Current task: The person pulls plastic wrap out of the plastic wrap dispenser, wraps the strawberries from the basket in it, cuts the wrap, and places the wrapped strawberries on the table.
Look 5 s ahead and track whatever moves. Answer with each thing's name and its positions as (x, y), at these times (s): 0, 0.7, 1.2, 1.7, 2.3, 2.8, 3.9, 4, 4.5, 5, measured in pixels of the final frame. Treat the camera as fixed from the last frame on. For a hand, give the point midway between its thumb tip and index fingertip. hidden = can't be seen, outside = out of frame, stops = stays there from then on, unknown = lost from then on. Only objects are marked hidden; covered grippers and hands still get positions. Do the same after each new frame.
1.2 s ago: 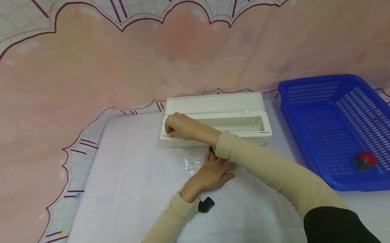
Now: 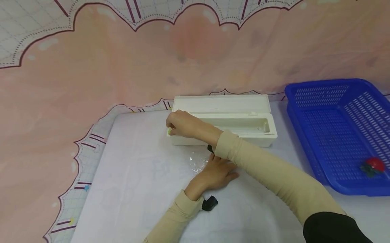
red strawberry with green leaves: hidden hidden hidden hidden (228, 168) (225, 171) (222, 171) (222, 172) (220, 173) (219, 175)
sheet of clear plastic wrap: (200, 162) (201, 161) (203, 162) (200, 164) (212, 161) (217, 165) (217, 171) (217, 171) stops
left hand: (236, 169) (235, 167) (234, 162) (229, 166) (225, 172) (220, 176) (216, 172) (214, 172) (211, 175) (212, 177)
right hand: (168, 133) (180, 128) (199, 135) (214, 146) (228, 155) (236, 154) (221, 172) (221, 175) stops

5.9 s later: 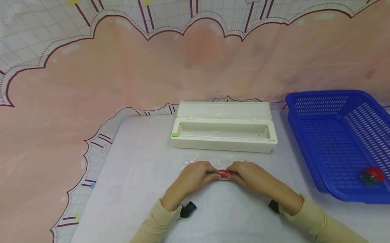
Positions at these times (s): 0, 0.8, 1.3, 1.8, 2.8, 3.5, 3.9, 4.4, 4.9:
red strawberry with green leaves: (223, 173) (222, 174) (224, 174) (223, 174) (223, 167) (222, 168) (223, 166) (221, 165) (219, 163)
sheet of clear plastic wrap: (219, 167) (220, 169) (222, 173) (221, 173) (216, 164) (213, 164) (218, 163) (218, 161) (217, 160)
left hand: (216, 175) (216, 174) (216, 173) (214, 175) (198, 159) (216, 173) (216, 169) (214, 165) (211, 162)
right hand: (223, 176) (223, 174) (222, 176) (222, 176) (223, 172) (222, 172) (223, 169) (220, 168) (218, 167)

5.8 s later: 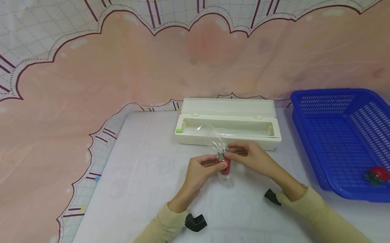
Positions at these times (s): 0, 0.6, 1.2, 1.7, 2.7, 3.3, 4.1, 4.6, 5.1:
red strawberry with green leaves: (224, 163) (228, 167) (230, 172) (228, 164) (225, 157) (227, 159) (222, 153) (223, 150) (226, 156)
sheet of clear plastic wrap: (222, 155) (228, 162) (231, 162) (228, 159) (226, 160) (228, 162) (221, 157) (224, 157) (229, 159)
left hand: (219, 161) (224, 167) (226, 170) (223, 164) (219, 156) (221, 155) (216, 152) (217, 150) (215, 147)
right hand: (221, 152) (215, 148) (222, 141) (223, 143) (223, 154) (225, 163) (225, 149) (220, 156) (223, 159)

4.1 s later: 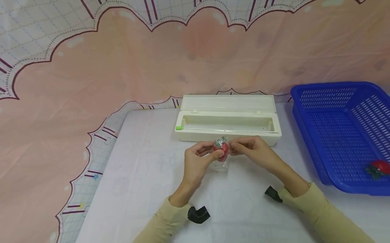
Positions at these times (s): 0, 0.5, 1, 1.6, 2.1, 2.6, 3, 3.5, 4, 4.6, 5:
red strawberry with green leaves: (222, 149) (223, 146) (225, 152) (226, 157) (221, 152) (228, 160) (227, 155) (233, 158) (231, 156) (231, 153) (225, 147)
sheet of clear plastic wrap: (221, 153) (223, 153) (229, 155) (228, 157) (230, 149) (232, 153) (231, 146) (233, 150) (231, 149) (231, 150) (226, 146)
left hand: (216, 148) (217, 147) (214, 143) (224, 157) (212, 151) (223, 157) (223, 154) (229, 159) (227, 157) (224, 153) (219, 148)
right hand: (224, 145) (219, 152) (223, 155) (224, 160) (229, 150) (228, 146) (227, 143) (224, 144) (224, 141) (222, 141) (221, 143)

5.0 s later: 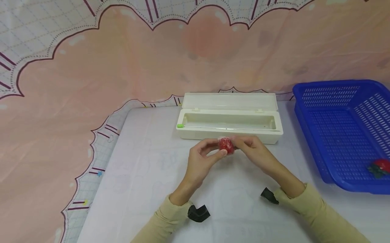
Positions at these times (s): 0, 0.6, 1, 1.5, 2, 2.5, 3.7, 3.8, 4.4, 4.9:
red strawberry with green leaves: (226, 146) (226, 144) (226, 146) (225, 145) (224, 145) (222, 149) (220, 143) (220, 143) (197, 147) (172, 150)
sheet of clear plastic wrap: (227, 144) (226, 144) (226, 146) (225, 145) (224, 145) (222, 149) (220, 143) (220, 143) (197, 147) (172, 150)
left hand: (220, 147) (219, 145) (220, 146) (219, 146) (219, 148) (211, 145) (213, 142) (212, 143) (190, 144) (166, 146)
right hand: (222, 142) (221, 145) (220, 147) (219, 145) (219, 142) (219, 145) (219, 148) (219, 148) (222, 148) (237, 147)

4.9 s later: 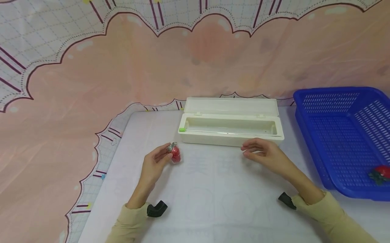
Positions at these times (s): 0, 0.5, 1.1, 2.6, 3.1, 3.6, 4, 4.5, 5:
red strawberry with green leaves: (174, 153) (166, 155) (169, 156) (175, 157) stops
sheet of clear plastic wrap: (174, 153) (166, 155) (169, 156) (175, 157) stops
left hand: (168, 149) (160, 151) (161, 152) (165, 147) (184, 136) (197, 127) (203, 124) (208, 125) (210, 126)
right hand: (239, 150) (253, 151) (260, 148) (265, 144) (255, 138) (240, 126) (230, 125) (224, 126) (223, 125)

